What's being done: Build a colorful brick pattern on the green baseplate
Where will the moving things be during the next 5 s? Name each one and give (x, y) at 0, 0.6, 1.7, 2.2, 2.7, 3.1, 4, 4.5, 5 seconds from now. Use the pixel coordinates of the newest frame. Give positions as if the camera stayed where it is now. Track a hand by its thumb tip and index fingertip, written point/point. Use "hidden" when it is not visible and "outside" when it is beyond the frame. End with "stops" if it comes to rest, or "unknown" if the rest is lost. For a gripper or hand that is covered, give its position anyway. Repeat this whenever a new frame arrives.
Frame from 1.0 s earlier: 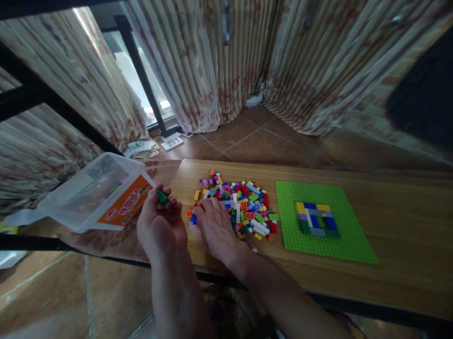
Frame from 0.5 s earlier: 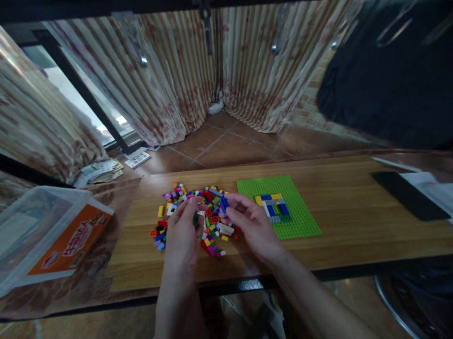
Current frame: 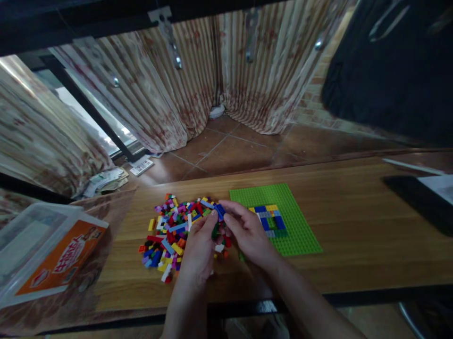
dark green brick: (215, 230) hidden hidden hidden (194, 227) (186, 228) (176, 232) (174, 232) (171, 233)
blue brick: (220, 211) (225, 209) (209, 224) (214, 221) (214, 222) hidden hidden hidden hidden
long white brick: (214, 245) (214, 245) (214, 245) (214, 245) (214, 245) (214, 245) (212, 245) (212, 247) (220, 219)
left hand: (222, 211)/(223, 220) (229, 211)/(231, 219) (203, 224)/(196, 224) (197, 217)/(198, 214) (199, 212)/(197, 209) (191, 211)/(189, 209) (180, 213)/(179, 212) (177, 213)/(176, 212) (176, 212)/(173, 213)
right hand: (224, 215)/(216, 204) (230, 211)/(223, 204) (214, 228)/(207, 219) (217, 223)/(209, 217) (214, 225)/(206, 220) (224, 215)/(216, 213) (215, 248)/(215, 245) (216, 249)/(218, 250) (223, 221)/(221, 223)

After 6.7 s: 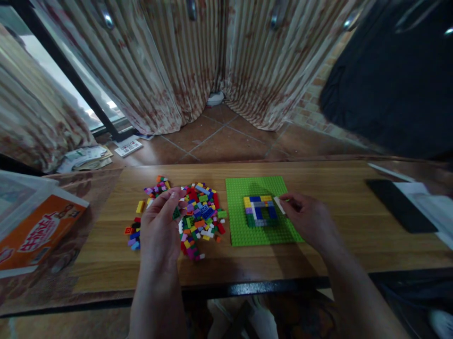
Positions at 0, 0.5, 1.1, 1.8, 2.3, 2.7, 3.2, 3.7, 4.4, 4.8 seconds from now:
dark green brick: (176, 213) (181, 211) (175, 213) (166, 216) (164, 218) (161, 218) (163, 217) (164, 217) (186, 220) (198, 222)
long white brick: (280, 205) (267, 210) (267, 208) (256, 200) (223, 212) hidden hidden hidden (218, 210) (217, 219)
short white brick: hidden hidden hidden hidden hidden hidden hidden (204, 227) (219, 207) (219, 214)
left hand: (186, 192)/(181, 192) (189, 192)/(184, 192) (181, 191)/(179, 194) (171, 194)/(170, 194) (168, 194)/(167, 196) (166, 195)/(166, 195) (168, 196)/(167, 195) (170, 195)/(168, 195) (218, 211)/(223, 211) (219, 216)/(225, 225)
right hand: (280, 200)/(278, 201) (268, 207)/(266, 205) (268, 203)/(266, 201) (258, 203)/(261, 199) (228, 216)/(227, 216) (212, 237)/(206, 238) (210, 238)/(207, 238) (205, 229)/(204, 231) (220, 209)/(219, 210) (219, 210)/(220, 215)

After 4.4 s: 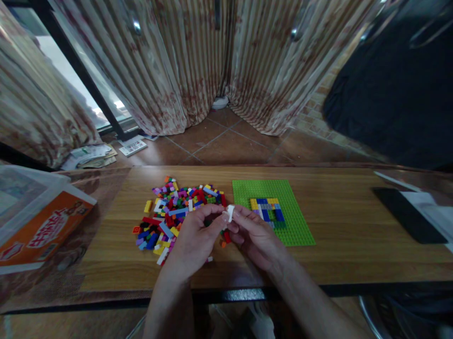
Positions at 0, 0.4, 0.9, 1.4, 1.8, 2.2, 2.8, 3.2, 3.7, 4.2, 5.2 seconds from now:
dark green brick: (197, 222) (209, 224) hidden hidden hidden hidden hidden hidden hidden hidden (247, 219)
long white brick: (229, 213) (229, 222) (230, 223) (231, 223) (230, 222) (230, 222) (230, 222) (230, 222) (230, 222) (230, 222) hidden
short white brick: (231, 210) (231, 217) (269, 198) (286, 198) (291, 205) (276, 210) stops
left hand: (230, 213)/(234, 214) (232, 218)/(236, 227) (222, 227)/(225, 234) (220, 229)/(219, 235) (223, 220)/(218, 219) (222, 216)/(218, 217) (220, 216)/(217, 219) (220, 215)/(217, 217) (220, 215)/(217, 216) (221, 213)/(217, 214) (238, 200)/(241, 202)
right hand: (233, 212)/(230, 212) (232, 213)/(232, 218) (270, 193)/(265, 194) (282, 195)/(281, 191) (291, 203)/(286, 202) (277, 211)/(274, 209) (276, 211)/(274, 208) (277, 211)/(273, 206) (280, 207)/(278, 204) (278, 206)/(283, 205) (285, 202)/(285, 200)

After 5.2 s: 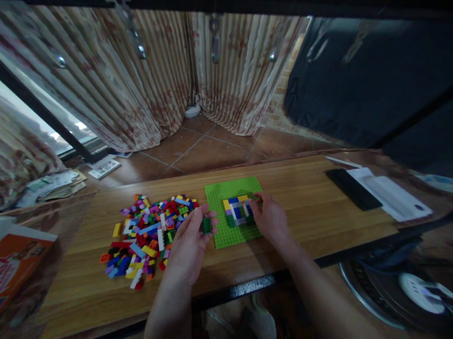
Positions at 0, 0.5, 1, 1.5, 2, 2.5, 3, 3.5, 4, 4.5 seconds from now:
dark green brick: (206, 225) (219, 221) (255, 195) (228, 217) (242, 208) (244, 211) (244, 211) (241, 222) hidden hidden
left hand: (201, 208)/(208, 208) (204, 204)/(220, 205) (214, 209)/(214, 208) (233, 220)/(231, 216) (228, 217)/(227, 213) (227, 217)/(226, 213) (227, 219)/(227, 215) (227, 218)/(227, 215) (244, 235)/(247, 218) (246, 235)/(247, 217)
right hand: (252, 199)/(254, 197) (219, 233)/(216, 217) (251, 201)/(254, 191) (230, 226)/(224, 215) (242, 217)/(240, 206) (244, 219)/(240, 208) (244, 219)/(239, 208) (248, 208)/(244, 205) stops

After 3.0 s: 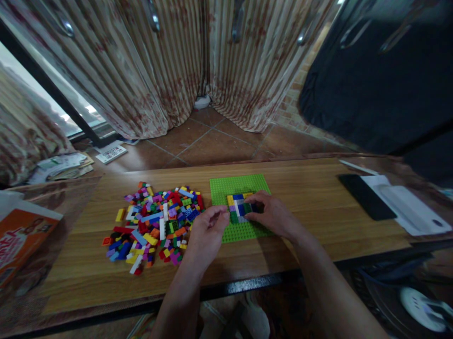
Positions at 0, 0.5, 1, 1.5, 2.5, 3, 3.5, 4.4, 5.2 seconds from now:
green baseplate with brick pattern: (243, 207) (243, 207) (243, 207) (243, 207) (243, 207) (243, 207) (255, 208) (257, 208) (252, 215)
dark green brick: (248, 208) (244, 219) hidden hidden hidden hidden hidden hidden hidden
left hand: (230, 214)/(230, 210) (230, 214)/(230, 211) (246, 232)/(250, 215) (248, 232)/(250, 215) (246, 232)/(251, 214) (245, 232)/(250, 214) (248, 237)/(248, 207) (247, 224)/(241, 202) (243, 229)/(239, 204)
right hand: (246, 216)/(243, 205) (251, 205)/(247, 202) (250, 207)/(248, 201) (250, 207)/(248, 202) (247, 204)/(246, 201) (246, 204)/(246, 200) (253, 196)/(248, 190) (263, 197)/(271, 202) (260, 199)/(260, 211)

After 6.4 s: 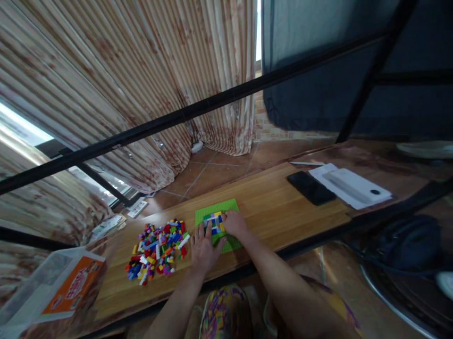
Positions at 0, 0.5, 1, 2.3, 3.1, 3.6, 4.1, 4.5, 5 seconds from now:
left hand: (221, 237)/(210, 221) (221, 240)/(210, 225) (226, 241)/(211, 226) (220, 271)/(215, 254) (212, 276)/(215, 266) stops
right hand: (224, 215)/(224, 220) (224, 217)/(225, 225) (224, 219)/(227, 226) (238, 259)/(238, 259) (225, 246)/(226, 245) (239, 224)/(240, 225) stops

